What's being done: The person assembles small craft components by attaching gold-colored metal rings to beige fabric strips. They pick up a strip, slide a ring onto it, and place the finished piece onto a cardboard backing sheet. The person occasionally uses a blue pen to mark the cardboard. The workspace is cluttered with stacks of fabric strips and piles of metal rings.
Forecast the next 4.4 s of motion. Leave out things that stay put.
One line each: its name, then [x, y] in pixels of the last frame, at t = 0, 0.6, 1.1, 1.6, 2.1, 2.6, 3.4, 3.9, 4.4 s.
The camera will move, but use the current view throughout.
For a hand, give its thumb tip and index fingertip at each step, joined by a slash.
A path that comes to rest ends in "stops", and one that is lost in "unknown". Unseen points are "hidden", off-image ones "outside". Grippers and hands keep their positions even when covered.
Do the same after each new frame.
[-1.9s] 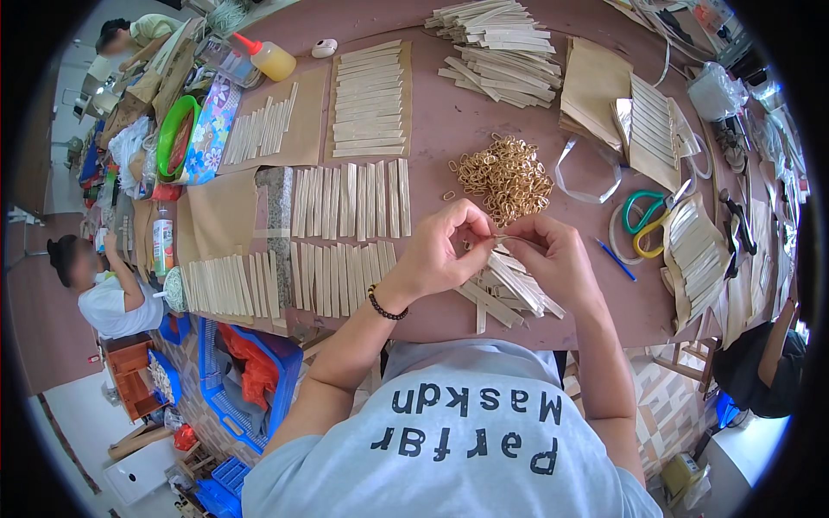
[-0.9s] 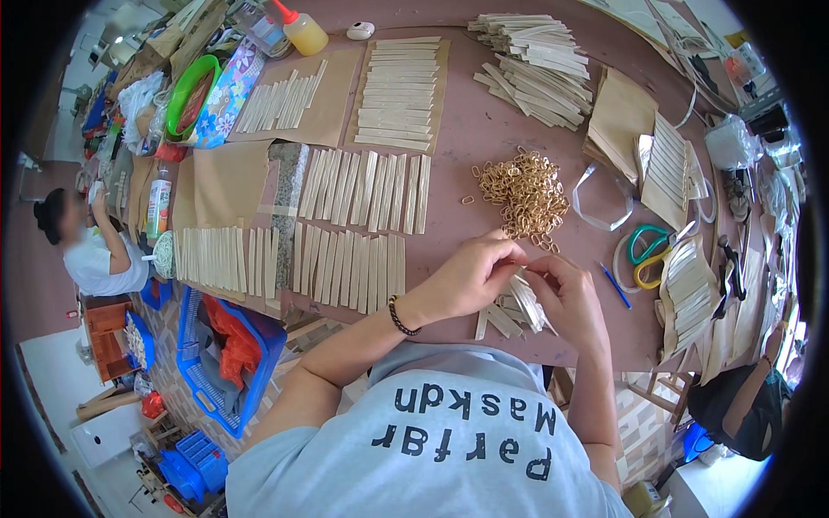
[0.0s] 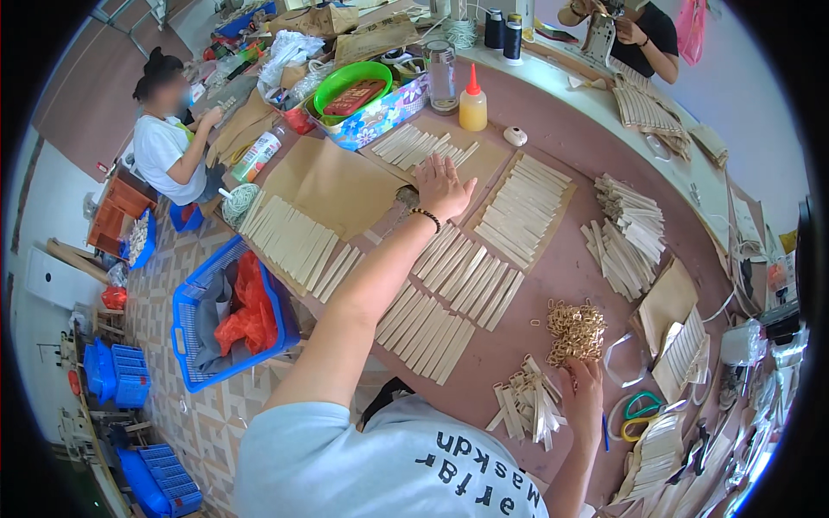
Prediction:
pile of gold metal rings: [575, 332] [575, 332] [575, 332] [575, 332] [578, 326] [587, 311] [586, 298] stops
bundle of beige strips with rings: [528, 403] [528, 403] [528, 403] [528, 403] [528, 403] [528, 403] [539, 411] [543, 411] [534, 401]
small bunch of beige strips: [447, 154] [488, 163] [544, 380] [565, 404] [634, 403] [637, 398] [643, 389] [648, 396] [659, 410]
left hand: [471, 181]/[445, 158] [488, 178]/[473, 163] [528, 394]/[537, 375] [548, 415]/[562, 391] [559, 372]/[578, 376] [568, 347]/[578, 355] [500, 410]/[526, 421] [506, 420]/[563, 421] [512, 407]/[539, 400]
right hand: [565, 374]/[571, 361] [584, 371]/[591, 361] [529, 388]/[535, 334] [537, 416]/[557, 365] [607, 407]/[611, 389] [611, 400]/[612, 385] [619, 388]/[619, 373] [624, 395]/[624, 379] [640, 407]/[640, 390]

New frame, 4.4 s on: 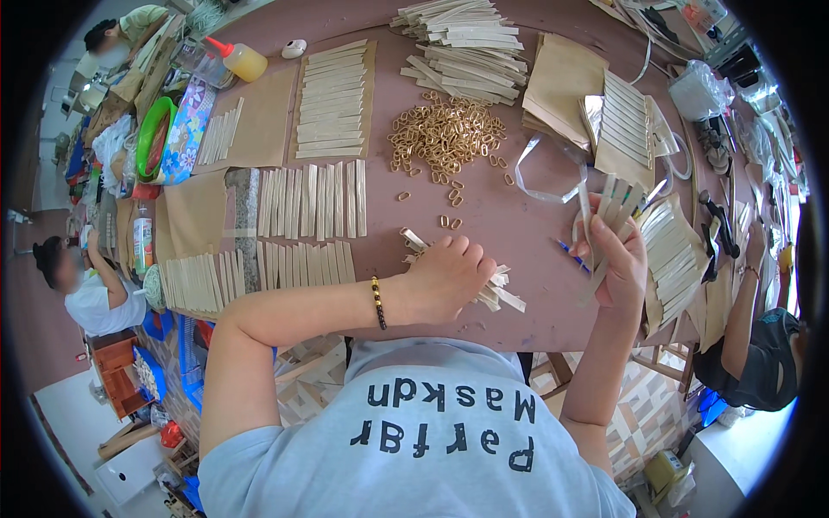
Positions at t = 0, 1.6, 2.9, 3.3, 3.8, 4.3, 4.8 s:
bundle of beige strips with rings: [469, 275] [558, 209] stops
small bunch of beige strips: [611, 218] [504, 241] [494, 228] [488, 236] [483, 242] [489, 232] [489, 231]
gold metal ring: hidden hidden hidden [444, 215] [451, 238] [454, 228] [450, 238]
left hand: [454, 293]/[476, 270] [459, 228]/[451, 224] [429, 223]/[422, 221] [438, 222]/[433, 218] [441, 237]/[440, 226] [444, 235]/[441, 232] [442, 245]/[440, 237]
right hand: [597, 219]/[587, 197] [488, 253]/[494, 247] [475, 241]/[479, 238] [471, 246]/[479, 241] [467, 250]/[476, 241] [468, 242]/[478, 238] [469, 244]/[482, 238]

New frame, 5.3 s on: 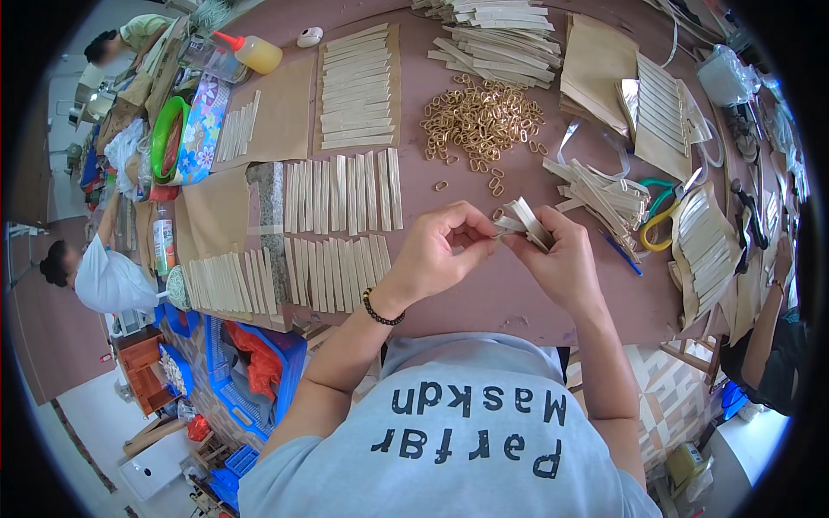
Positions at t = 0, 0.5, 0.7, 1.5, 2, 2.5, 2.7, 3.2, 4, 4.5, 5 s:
small bunch of beige strips: [527, 221] [542, 203] [556, 205] [538, 219] [536, 219] [534, 217] [534, 221] [526, 226] [529, 220] [568, 193] [538, 209]
beige fabric strip: [510, 227] [510, 247] [514, 257] [507, 254] stops
beige fabric strip: hidden hidden hidden [510, 211] [508, 212] [507, 213] [510, 223] [503, 234] [502, 236] [511, 239] [511, 239]
gold metal ring: [497, 236] [480, 246] [489, 247] hidden hidden hidden hidden hidden hidden hidden hidden
gold metal ring: hidden hidden hidden [495, 195] [495, 198] [500, 210] [502, 215] [492, 232] [490, 231] hidden hidden
left hand: [485, 244]/[489, 235] [481, 251]/[480, 234] [483, 248]/[480, 237] [488, 207]/[483, 202] [491, 211]/[489, 205] [492, 216]/[491, 214] [494, 224]/[492, 221] [484, 237]/[491, 219] [489, 232]/[479, 218] [491, 200]/[486, 199] [497, 192]/[491, 190]
right hand: [509, 240]/[521, 228] [530, 223]/[528, 218] [550, 215]/[539, 210] [523, 227]/[530, 225] [520, 227]/[528, 227] [520, 225]/[525, 223] [518, 228]/[523, 221] [508, 236]/[515, 229] [517, 228]/[517, 221] [563, 201]/[558, 174] [535, 218]/[529, 209]

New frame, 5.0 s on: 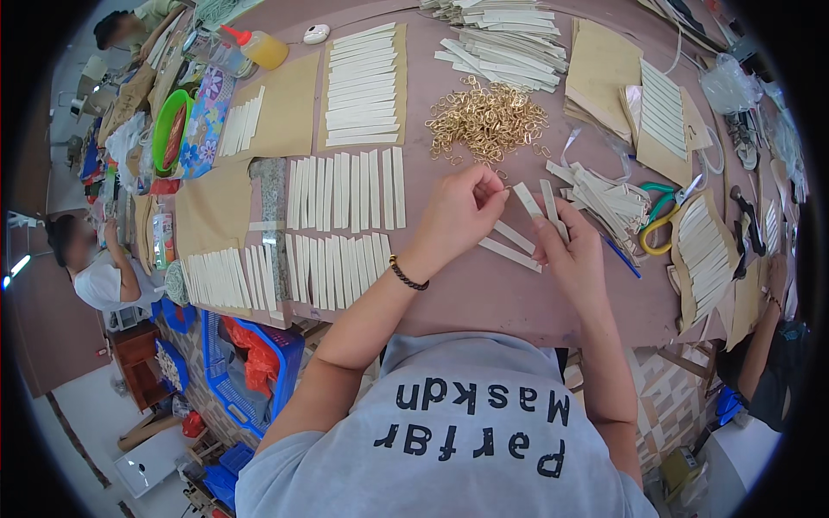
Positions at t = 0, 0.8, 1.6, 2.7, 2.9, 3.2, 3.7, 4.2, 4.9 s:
small bunch of beige strips: [541, 211] [528, 218] [535, 213] [527, 219] [528, 217] [600, 193] [549, 212] [529, 218] [532, 215]
beige fabric strip: [528, 203] [513, 212] [516, 210] [513, 232] [513, 234] [529, 221] [519, 211] stops
gold metal ring: [506, 190] [504, 196] [505, 198] [503, 230] [501, 229] [503, 217] hidden hidden [502, 202]
left hand: [500, 193]/[495, 191] [497, 205]/[494, 200] [501, 215]/[499, 209] [496, 236]/[488, 223] [495, 235]/[479, 226] [500, 220]/[486, 210] [502, 191]/[497, 185] [500, 201]/[496, 201] [484, 165]/[479, 160]
right hand: [538, 220]/[532, 211] [524, 228]/[527, 218] [527, 223]/[534, 220] [516, 234]/[515, 223] [521, 230]/[518, 221] [591, 195]/[579, 176] [550, 216]/[547, 209] [527, 222]/[529, 215] [533, 222]/[536, 216]

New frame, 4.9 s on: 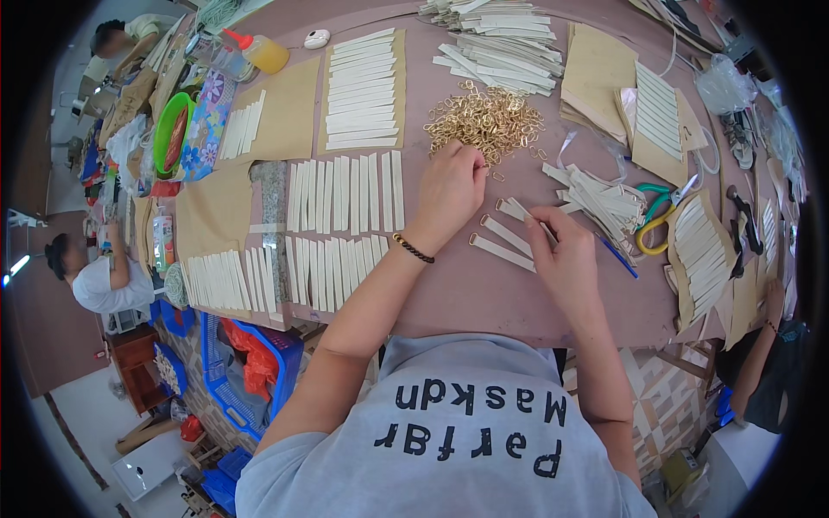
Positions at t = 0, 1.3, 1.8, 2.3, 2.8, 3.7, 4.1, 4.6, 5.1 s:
small bunch of beige strips: [528, 216] [528, 222] [528, 223] [528, 227] [529, 228] [528, 239] hidden hidden hidden
beige fabric strip: hidden [516, 212] [517, 214] [514, 223] [514, 223] [504, 233] [521, 247] [530, 220] [529, 218]
beige fabric strip: hidden hidden hidden hidden hidden hidden hidden [579, 187] [563, 209]
gold metal ring: hidden hidden [513, 211] [510, 223] [508, 222] [493, 227] [498, 230] [498, 210] [494, 204]
left hand: [481, 168]/[477, 164] [503, 216]/[503, 211] [503, 218]/[503, 216] [502, 229]/[505, 218] [497, 227]/[488, 225] [490, 232]/[482, 221] [502, 242]/[507, 223] [506, 222]/[510, 208] [504, 212]/[506, 203]
right hand: [530, 223]/[533, 218] [524, 224]/[526, 217] [524, 227]/[524, 217] [521, 229]/[523, 219] [520, 231]/[521, 217] [512, 242]/[511, 239] [529, 231]/[517, 228] [587, 211]/[588, 185] [571, 217]/[572, 190]

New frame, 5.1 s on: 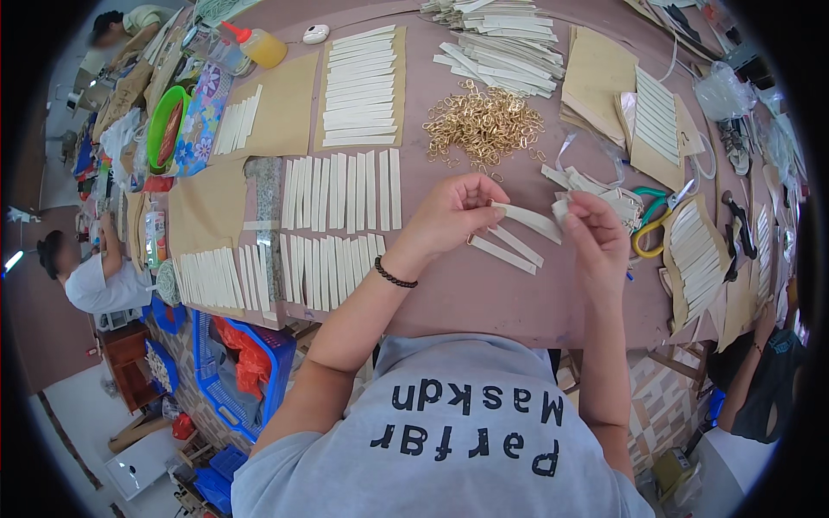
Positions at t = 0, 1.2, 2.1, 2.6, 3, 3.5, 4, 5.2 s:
beige fabric strip: [528, 219] [544, 182] [532, 197] stops
beige fabric strip: [562, 211] [579, 234] [533, 234] [521, 237] [513, 241] [514, 241] [511, 244] [497, 283]
gold metal ring: [494, 205] [529, 161] [507, 184] stops
gold metal ring: hidden hidden hidden hidden [503, 233] [510, 245] [508, 249] [490, 282]
left hand: [503, 212]/[505, 204] [504, 187]/[528, 148] [489, 186]/[485, 183] [495, 205]/[489, 204] [498, 237]/[495, 229] [501, 249]/[501, 245] [498, 255]/[497, 253] [485, 282]/[482, 271]
right hand: [569, 219]/[571, 192] [580, 227]/[581, 218] [531, 236]/[532, 232] [523, 244]/[525, 244] [518, 250]/[522, 250] [517, 250]/[518, 248] [516, 255]/[518, 249] [507, 286]/[503, 283]

